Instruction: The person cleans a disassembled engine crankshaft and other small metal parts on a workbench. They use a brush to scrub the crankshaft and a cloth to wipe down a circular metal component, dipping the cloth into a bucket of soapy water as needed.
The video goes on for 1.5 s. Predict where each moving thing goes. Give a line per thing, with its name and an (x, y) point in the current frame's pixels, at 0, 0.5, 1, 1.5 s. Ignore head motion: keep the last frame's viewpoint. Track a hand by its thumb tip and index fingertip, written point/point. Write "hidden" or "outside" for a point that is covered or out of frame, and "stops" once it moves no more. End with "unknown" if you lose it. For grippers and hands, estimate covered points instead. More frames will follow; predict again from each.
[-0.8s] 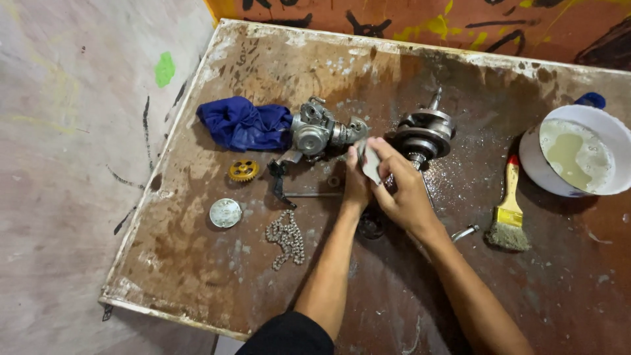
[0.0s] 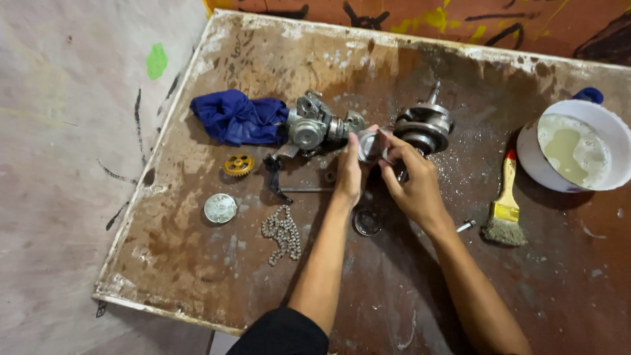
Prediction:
round silver metal piston: (368, 146) (358, 156) (365, 158) (370, 163)
small grey and brown abrasive cloth: (382, 149) (368, 158) (383, 157) (384, 160)
left hand: (349, 136)/(376, 128) (339, 140)/(368, 152) (338, 143)/(364, 144) (347, 140)/(380, 141)
right hand: (385, 165)/(392, 157) (377, 168)/(374, 157) (380, 168)/(379, 156) (391, 164)/(387, 157)

